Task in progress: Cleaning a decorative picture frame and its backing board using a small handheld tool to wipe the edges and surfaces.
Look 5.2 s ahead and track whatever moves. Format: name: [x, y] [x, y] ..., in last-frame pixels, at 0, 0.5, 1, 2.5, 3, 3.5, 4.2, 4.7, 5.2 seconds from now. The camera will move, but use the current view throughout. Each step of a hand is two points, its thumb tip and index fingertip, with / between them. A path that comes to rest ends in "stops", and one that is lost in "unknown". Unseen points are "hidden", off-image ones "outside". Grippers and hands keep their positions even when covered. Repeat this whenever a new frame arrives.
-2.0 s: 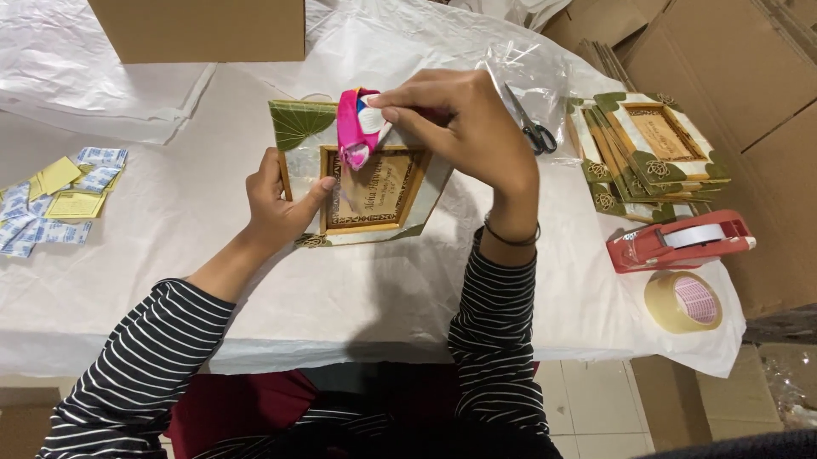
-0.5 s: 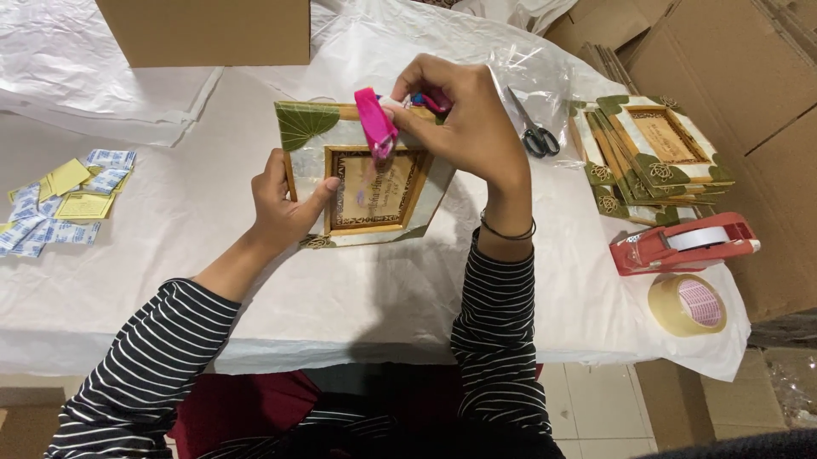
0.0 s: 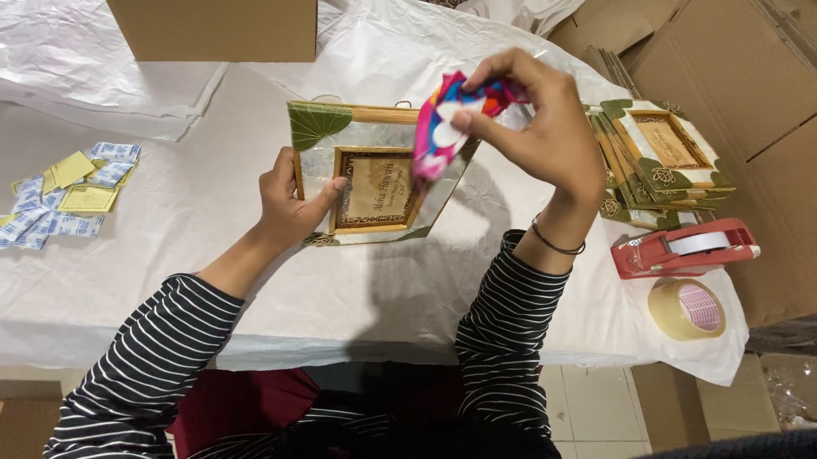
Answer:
pink patterned wiping cloth: [449, 117] [460, 114] [472, 132] [465, 128] [454, 123] [451, 124] [396, 118] stops
right hand: [453, 116]/[472, 90] [471, 94]/[477, 81] [447, 148]/[456, 118] [444, 145]/[454, 121] [442, 132]/[440, 89] [427, 129]/[426, 109] [412, 124]/[388, 92] [386, 120]/[389, 99] [394, 100]/[390, 102]

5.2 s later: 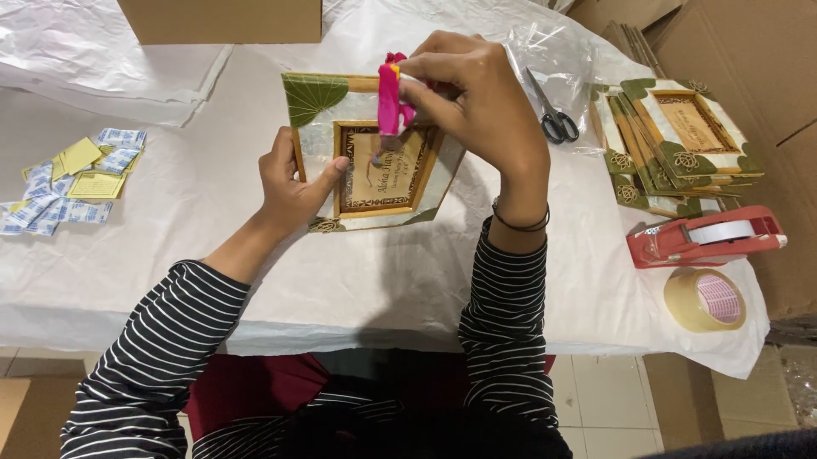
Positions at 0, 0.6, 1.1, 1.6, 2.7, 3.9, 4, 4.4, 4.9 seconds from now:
decorative picture frame with green leaf corners: [379, 154] [377, 152] [378, 150] [378, 146] [379, 151] [385, 155] [385, 156] [387, 162] [351, 104]
pink patterned wiping cloth: [396, 96] [376, 77] [377, 64] [352, 97] [407, 98] [442, 67] [420, 79] [422, 94] [386, 65]
left hand: [343, 159]/[318, 139] [341, 156]/[318, 134] [343, 156]/[318, 134] [341, 150]/[319, 130] [342, 156]/[318, 138] [337, 155]/[320, 135] [338, 154]/[321, 134] [340, 159]/[333, 129] [265, 109]/[270, 95]
right hand: [396, 80]/[392, 82] [399, 93]/[356, 66] [388, 78]/[365, 60] [362, 130]/[348, 96] [387, 82]/[402, 73] [429, 70]/[434, 54] [402, 123]/[433, 101] [404, 144]/[453, 126] [372, 103]/[395, 79]

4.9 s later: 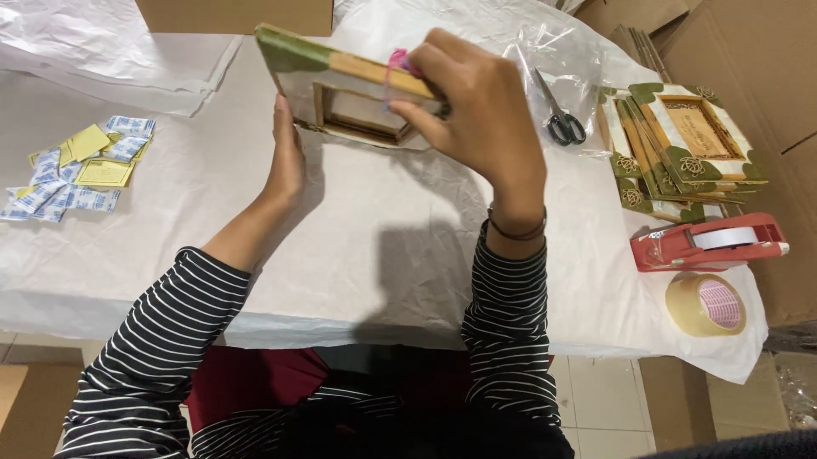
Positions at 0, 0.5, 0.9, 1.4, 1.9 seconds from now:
decorative picture frame with green leaf corners: [364, 99] [373, 130] [351, 148] [337, 179] [337, 180]
pink patterned wiping cloth: [403, 61] [415, 100] [395, 144] [355, 189] [320, 227]
left hand: [277, 102]/[280, 88] [299, 99]/[345, 89] [292, 101]/[310, 109] [269, 105]/[320, 102] [293, 110]/[331, 93]
right hand: [387, 99]/[411, 75] [398, 148]/[430, 120] [391, 189]/[387, 147] [302, 242]/[305, 196] [307, 188]/[291, 188]

